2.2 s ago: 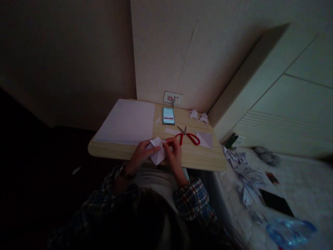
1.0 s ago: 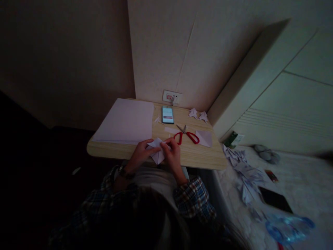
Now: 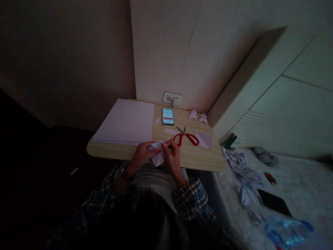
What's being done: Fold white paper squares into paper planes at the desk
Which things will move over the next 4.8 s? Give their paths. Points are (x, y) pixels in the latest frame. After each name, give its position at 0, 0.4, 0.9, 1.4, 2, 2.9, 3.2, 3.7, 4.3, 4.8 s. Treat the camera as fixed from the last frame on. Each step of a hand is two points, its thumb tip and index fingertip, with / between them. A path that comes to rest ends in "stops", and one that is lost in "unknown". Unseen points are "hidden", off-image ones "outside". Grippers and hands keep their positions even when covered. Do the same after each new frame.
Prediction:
folded white paper square: (158, 153) (158, 152) (158, 152) (158, 148) (154, 143) (152, 142) (154, 143) (154, 143) stops
left hand: (163, 149)/(160, 149) (160, 147)/(158, 150) (161, 148)/(159, 149) (160, 146)/(158, 144) (157, 143)/(153, 140) (154, 141)/(151, 137) (155, 142)/(152, 139) (155, 142)/(153, 140) (157, 143)/(151, 144) (158, 144)/(150, 146)
right hand: (164, 143)/(166, 149) (163, 143)/(164, 147) (163, 143)/(165, 148) (163, 144)/(164, 147) (163, 146)/(166, 138) (164, 146)/(163, 140) (165, 146)/(163, 140) (165, 146)/(164, 141) (162, 145)/(162, 145) (164, 143)/(166, 146)

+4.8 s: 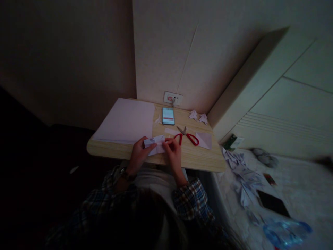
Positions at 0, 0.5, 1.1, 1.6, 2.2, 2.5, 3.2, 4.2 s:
left hand: (158, 144)/(151, 145) (159, 145)/(153, 145) (160, 146)/(152, 147) (160, 145)/(151, 147) (161, 147)/(154, 142) (160, 146)/(153, 142) (158, 144)/(152, 138) (157, 142)/(153, 141)
right hand: (164, 142)/(166, 146) (164, 142)/(165, 145) (164, 143)/(165, 145) (163, 143)/(165, 146) (162, 144)/(166, 147) (159, 145)/(163, 144) (165, 143)/(166, 147) (163, 144)/(166, 140)

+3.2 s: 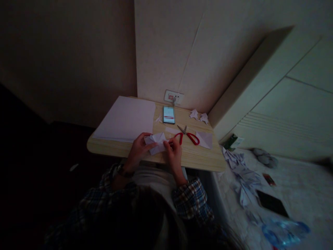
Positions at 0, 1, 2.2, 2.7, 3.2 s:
right hand: (165, 142)/(166, 146) (163, 143)/(167, 138) (164, 145)/(162, 145) (165, 145)/(163, 146) (165, 142)/(166, 144)

